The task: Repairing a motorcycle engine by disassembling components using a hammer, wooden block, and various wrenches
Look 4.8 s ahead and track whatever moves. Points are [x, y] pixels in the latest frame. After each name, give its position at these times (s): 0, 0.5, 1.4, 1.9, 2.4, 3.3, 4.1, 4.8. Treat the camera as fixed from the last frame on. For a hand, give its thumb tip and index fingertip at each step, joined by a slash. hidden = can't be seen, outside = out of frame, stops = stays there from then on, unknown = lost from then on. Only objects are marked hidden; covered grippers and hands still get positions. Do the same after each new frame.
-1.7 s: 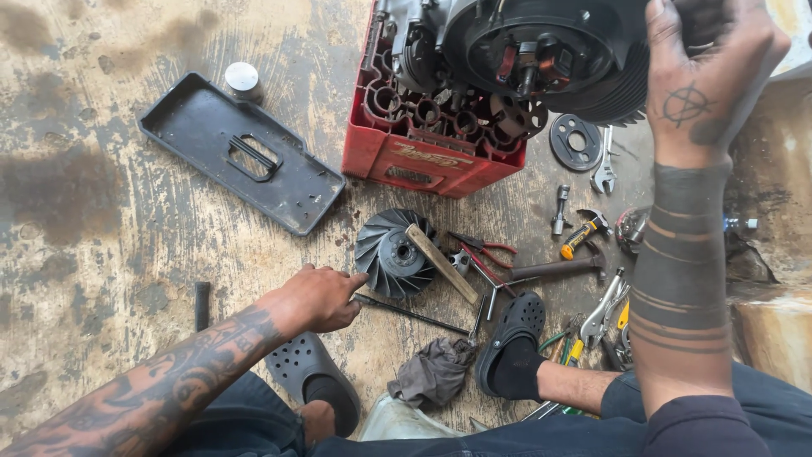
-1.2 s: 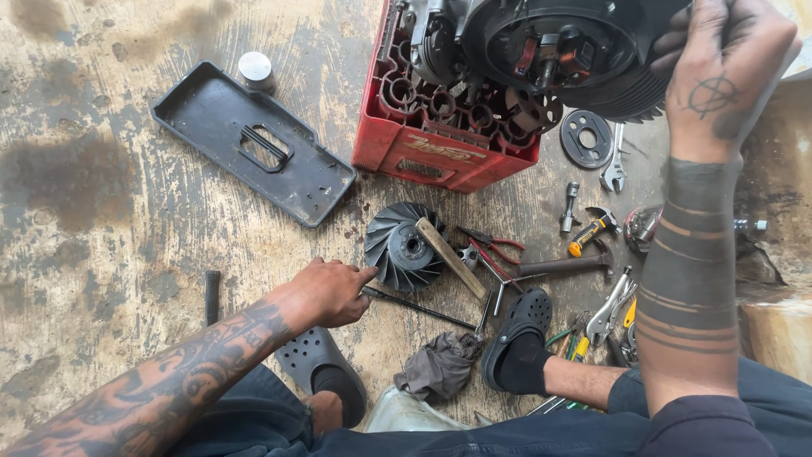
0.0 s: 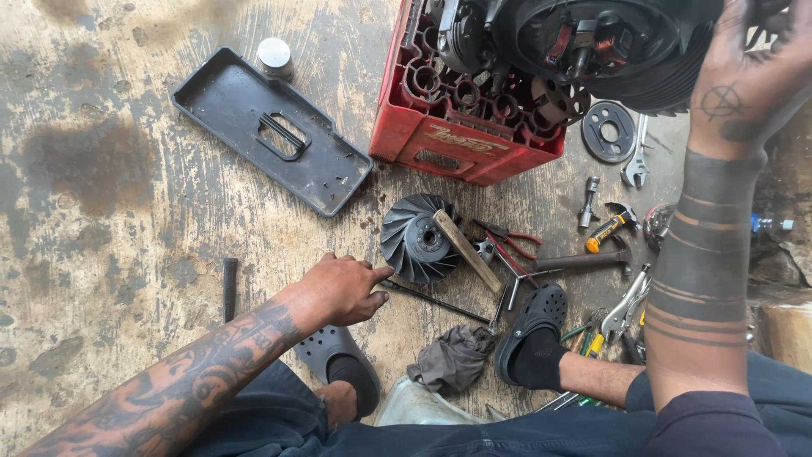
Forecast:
small dark metal bolt: hidden hidden hidden hidden [435, 271] [632, 339] [668, 348] [669, 333]
left hand: [386, 292]/[387, 269] [388, 292]/[387, 268] [386, 292]/[385, 267] [387, 295]/[385, 267] [422, 297]/[430, 271] [493, 211]/[487, 208] [478, 20]/[475, 17] [486, 27]/[484, 31]
right hand: outside outside [766, 4]/[762, 21] [753, 8]/outside [452, 273]/[443, 268] [668, 368]/[663, 343] [709, 375]/[715, 363] [706, 360]/[707, 340]

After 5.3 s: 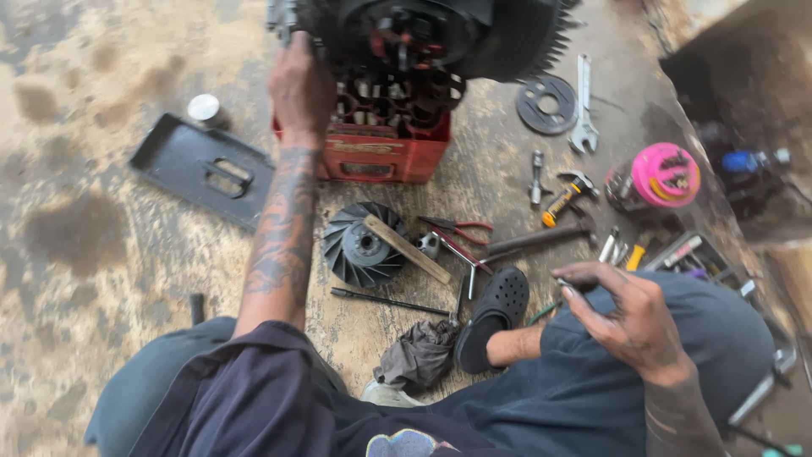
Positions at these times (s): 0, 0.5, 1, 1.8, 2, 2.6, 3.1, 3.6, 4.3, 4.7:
small dark metal bolt: [561, 283] [577, 291] [592, 307] [779, 254] hidden hidden hidden hidden hidden hidden
left hand: [310, 46]/[312, 45] [318, 27]/[316, 38] [306, 30]/[304, 35] [339, 107]/[325, 62] [337, 192]/[333, 188] [336, 212]/[338, 190] [342, 211]/[346, 189] stops
right hand: [569, 296]/[562, 277] [584, 308]/[580, 289] [597, 320]/[602, 311] outside [721, 183]/[705, 187] [656, 172]/[666, 173] [659, 180]/[660, 175] stops

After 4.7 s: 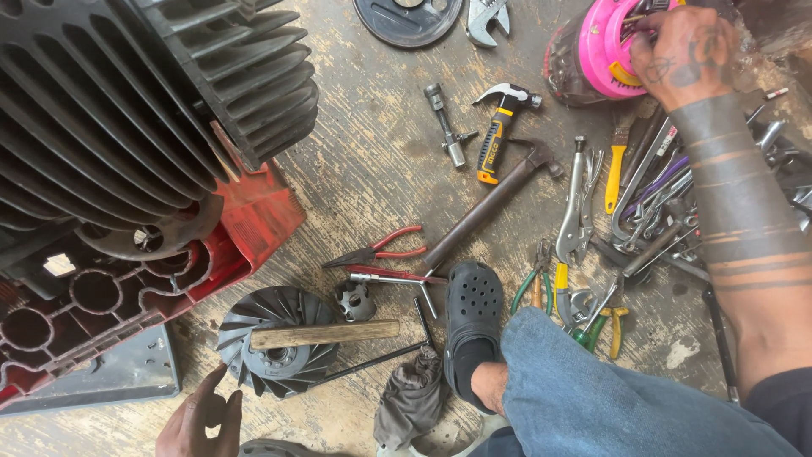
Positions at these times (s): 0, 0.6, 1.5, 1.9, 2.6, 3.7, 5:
small silver bolt: hidden hidden hidden [571, 174] outside outside outside
left hand: [235, 397]/[220, 371] [238, 401]/[221, 369] [244, 405]/[226, 370] [288, 421]/[273, 375] outside outside outside
right hand: [646, 39]/[645, 23] [644, 36]/[647, 23] [661, 32]/[663, 33] [583, 186]/[605, 170] outside outside outside

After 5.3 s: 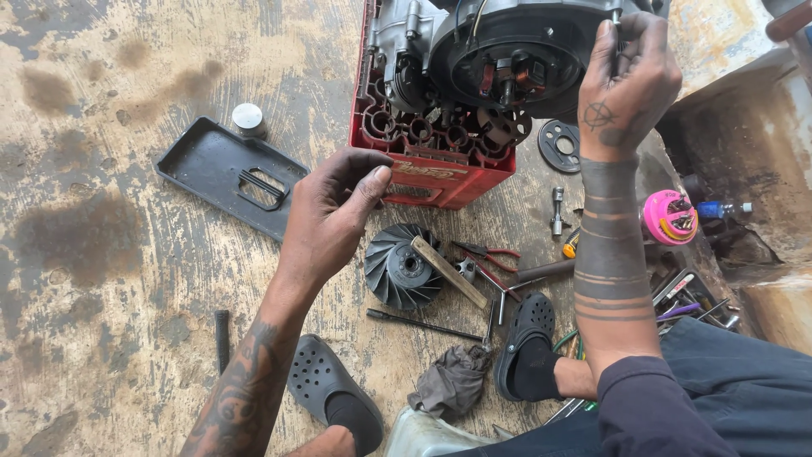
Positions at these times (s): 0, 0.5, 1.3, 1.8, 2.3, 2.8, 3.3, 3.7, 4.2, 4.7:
right hand: [609, 24]/[615, 30] [634, 11]/[591, 44] outside/[585, 49] [638, 1]/[591, 48] [642, 5]/[574, 53] [627, 0]/[588, 44] [637, 0]/[588, 41] [639, 4]/[592, 41] [642, 11]/[583, 32] [603, 15]/[616, 25]

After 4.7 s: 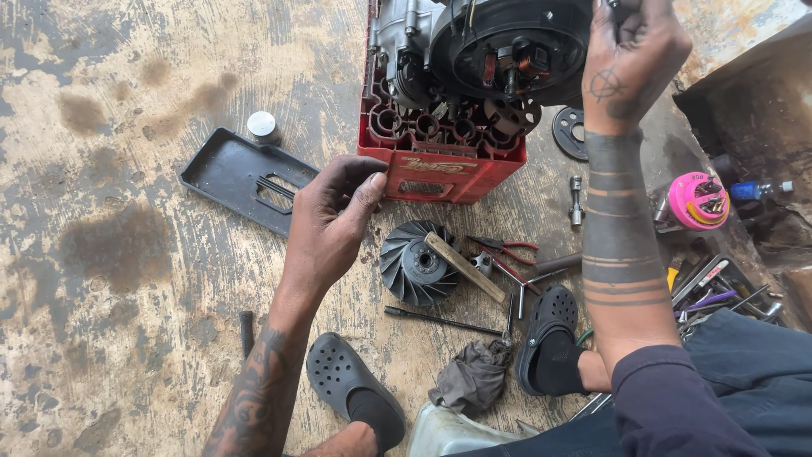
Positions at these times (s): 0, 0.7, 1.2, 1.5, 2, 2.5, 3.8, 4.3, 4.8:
left hand: [382, 182]/[389, 170] [382, 184]/[390, 170] [386, 183]/[394, 169] [383, 183]/[392, 170] [380, 181]/[393, 174] [380, 179]/[393, 171] [370, 134]/[410, 144] [466, 168]/[464, 179] [462, 130]/[458, 148]
right hand: outside/[612, 5] outside/[615, 14] [591, 3]/outside [593, 8]/outside [581, 4]/[606, 15] outside/[619, 40] unknown

